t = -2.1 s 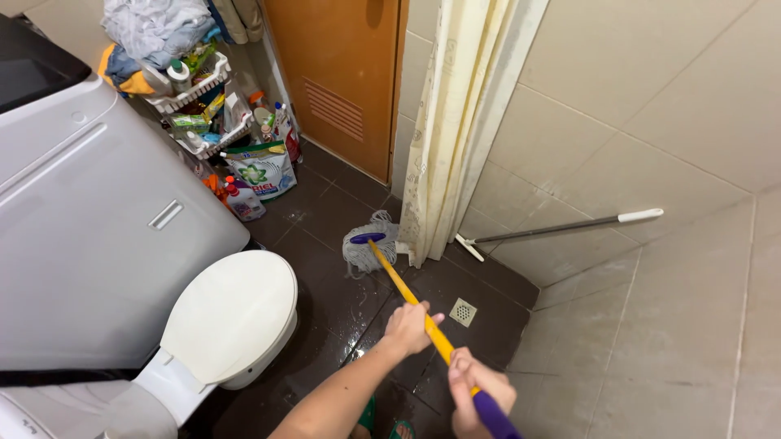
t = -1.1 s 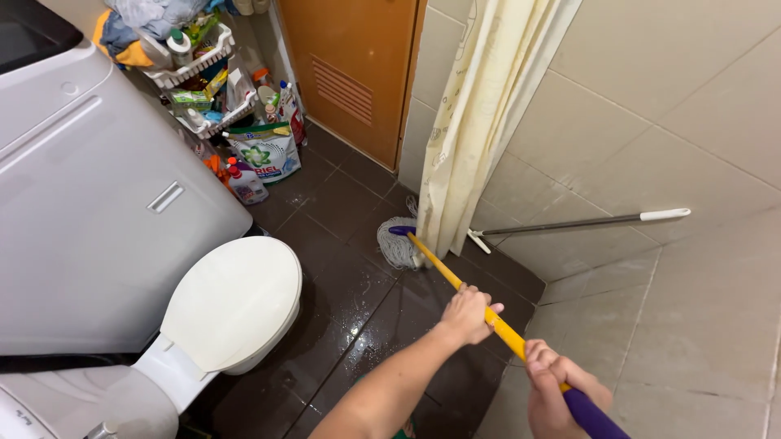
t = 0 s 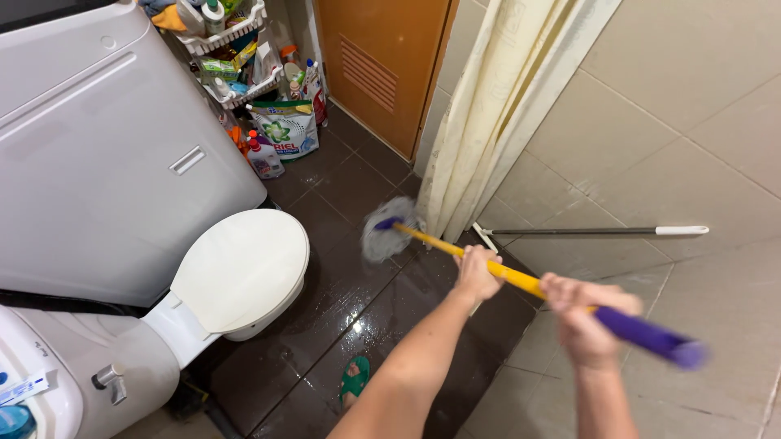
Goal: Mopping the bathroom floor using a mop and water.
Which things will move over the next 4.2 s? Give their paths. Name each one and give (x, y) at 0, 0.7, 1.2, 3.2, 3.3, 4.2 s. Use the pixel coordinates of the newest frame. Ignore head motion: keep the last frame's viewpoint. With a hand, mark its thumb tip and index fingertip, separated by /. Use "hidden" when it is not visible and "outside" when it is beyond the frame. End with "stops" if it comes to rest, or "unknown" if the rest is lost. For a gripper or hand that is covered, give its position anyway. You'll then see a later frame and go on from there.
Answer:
string mop with yellow and purple handle: (454, 251) (414, 299) (478, 250) (432, 178) (423, 170) (464, 179)
left hand: (505, 275)/(498, 265) (478, 305)/(471, 303) (511, 269)/(497, 273) (488, 206)/(486, 202) (467, 198)/(466, 191) (539, 195)/(523, 192)
right hand: (559, 297)/(572, 319) (586, 306)/(608, 314) (524, 318)/(546, 327) unknown

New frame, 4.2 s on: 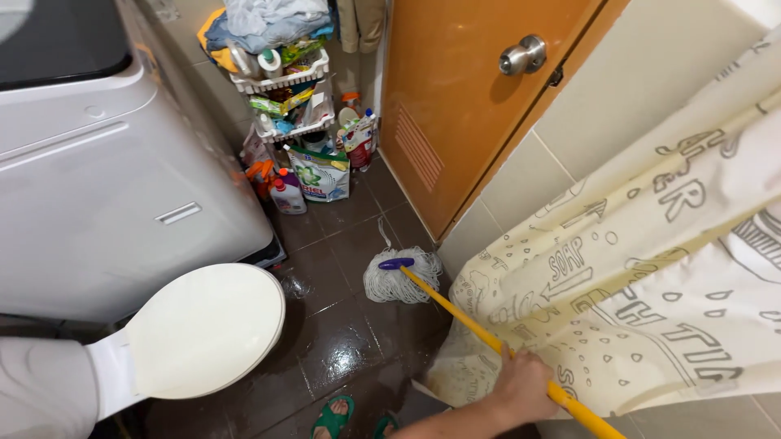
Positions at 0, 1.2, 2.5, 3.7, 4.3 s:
string mop with yellow and purple handle: (478, 330) (388, 280) (324, 284) (390, 270) (457, 332)
left hand: (560, 407)/(543, 385) (436, 291)/(430, 289) (379, 296)/(373, 298) (434, 291)/(427, 281) (521, 352)/(525, 342)

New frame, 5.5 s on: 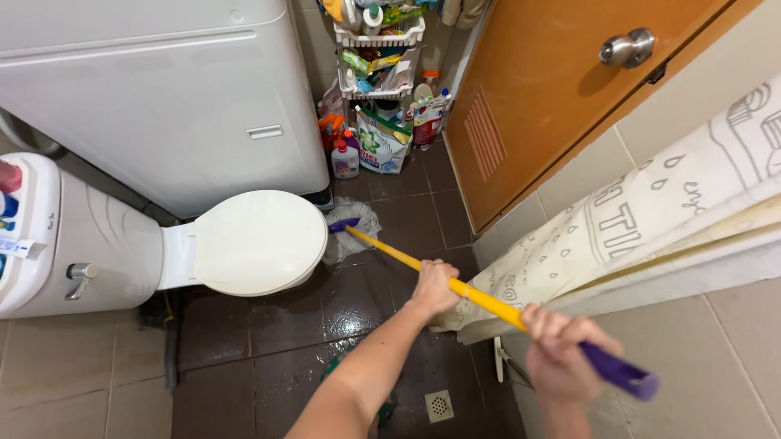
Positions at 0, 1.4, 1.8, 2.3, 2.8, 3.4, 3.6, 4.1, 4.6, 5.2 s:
string mop with yellow and purple handle: (412, 262) (467, 270) (378, 286) (380, 286) (361, 300) (445, 292) (527, 272) (458, 286) (374, 296) (435, 283)
left hand: (470, 292)/(455, 287) (489, 261)/(473, 250) (423, 264)/(419, 268) (430, 285)/(420, 285) (410, 309)/(406, 314) (504, 298)/(485, 298) (561, 288)/(543, 284) (495, 296)/(492, 289) (414, 294)/(406, 290) (471, 275)/(465, 275)
right hand: (560, 342)/(571, 353) (430, 278)/(459, 285) (474, 242)/(497, 260) (444, 331)/(432, 299) (470, 336)/(441, 308) (571, 310)/(568, 306) (609, 296)/(611, 301) (540, 306)/(543, 313) (446, 296)/(451, 300) (586, 238)/(608, 219)

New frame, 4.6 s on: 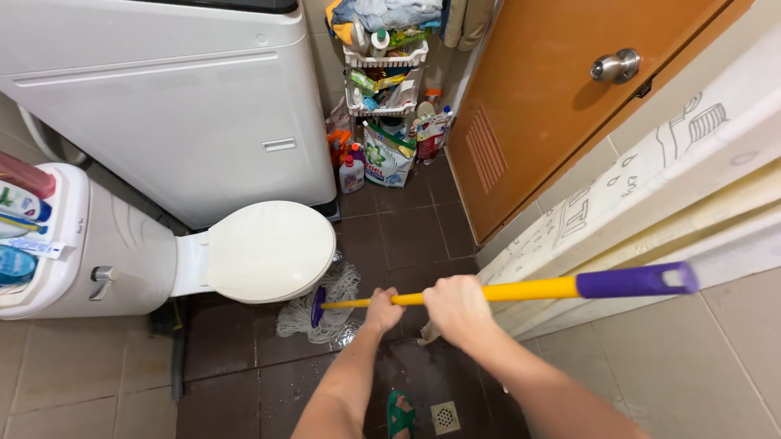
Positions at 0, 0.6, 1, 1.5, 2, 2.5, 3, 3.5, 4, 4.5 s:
string mop with yellow and purple handle: (370, 302) (429, 289) (342, 312) (437, 287) (491, 280) (382, 286) (490, 250) (350, 236) (369, 210) (493, 272)
cream printed shower curtain: (653, 213) (653, 213) (653, 213) (653, 213) (653, 213) (653, 213) (653, 213) (619, 224) (596, 242) (608, 262)
left hand: (409, 300)/(402, 296) (464, 280)/(458, 280) (375, 296)/(373, 292) (470, 289)/(467, 287) (513, 286)/(508, 283) (423, 284)/(420, 282) (488, 262)/(485, 257) (374, 242)/(374, 244) (377, 223)/(376, 222) (528, 264)/(531, 252)
right hand: (440, 300)/(445, 305) (566, 242)/(585, 225) (438, 235)/(453, 261) (530, 237)/(554, 274) (548, 228)/(573, 261) (508, 230)/(529, 255) (474, 220)/(492, 249) (515, 274)/(500, 265) (532, 229)/(530, 229) (588, 228)/(585, 214)

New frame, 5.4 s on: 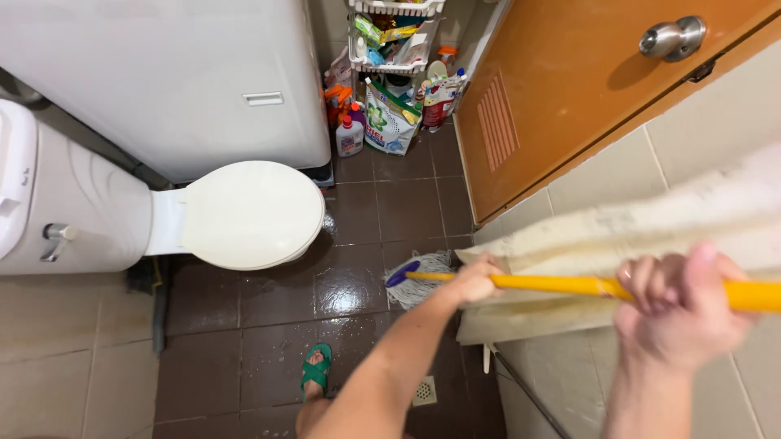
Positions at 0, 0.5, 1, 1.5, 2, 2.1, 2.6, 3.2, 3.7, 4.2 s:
string mop with yellow and purple handle: (461, 278) (460, 252) (515, 287) (477, 270) (330, 313) (330, 313) (429, 248) (410, 260) (363, 299) (280, 328)
left hand: (504, 294)/(506, 283) (492, 255)/(490, 242) (552, 301)/(548, 293) (512, 283)/(511, 275) (374, 304)/(369, 308) (373, 304)/(368, 305) (468, 259)/(460, 254) (456, 257)/(455, 255) (407, 288)/(405, 274) (338, 315)/(329, 313)
right hand: (714, 251)/(685, 306) (655, 185)/(631, 229) (740, 250)/(703, 282) (718, 297)/(699, 329) (568, 314)/(555, 341) (569, 313)/(556, 334) (624, 291)/(598, 320) (574, 234)/(590, 274) (517, 239)/(534, 267) (408, 343)/(423, 355)

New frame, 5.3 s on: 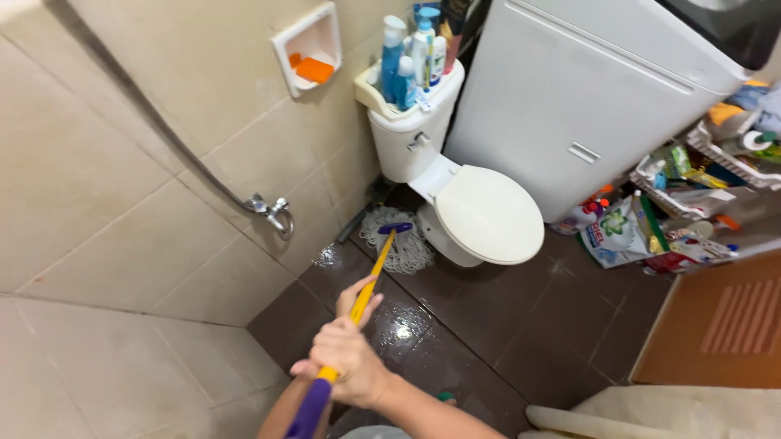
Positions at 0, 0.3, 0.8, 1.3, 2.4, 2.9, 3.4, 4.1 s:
string mop with yellow and purple handle: (369, 288) (332, 302) (345, 320) (322, 284) (333, 290) (386, 262) (356, 299) (369, 274)
left hand: (378, 293)/(373, 279) (323, 326)/(332, 328) (328, 395)/(326, 363) (296, 342)/(298, 337) (305, 334)/(311, 338) (377, 299)/(384, 302) unknown
right hand: (306, 362)/(337, 365) (268, 422)/(257, 406) (334, 351)/(334, 360) (310, 309)/(313, 307) (316, 319)/(333, 304) (379, 283)/(390, 276) (342, 339)/(356, 325) (356, 300)/(370, 292)

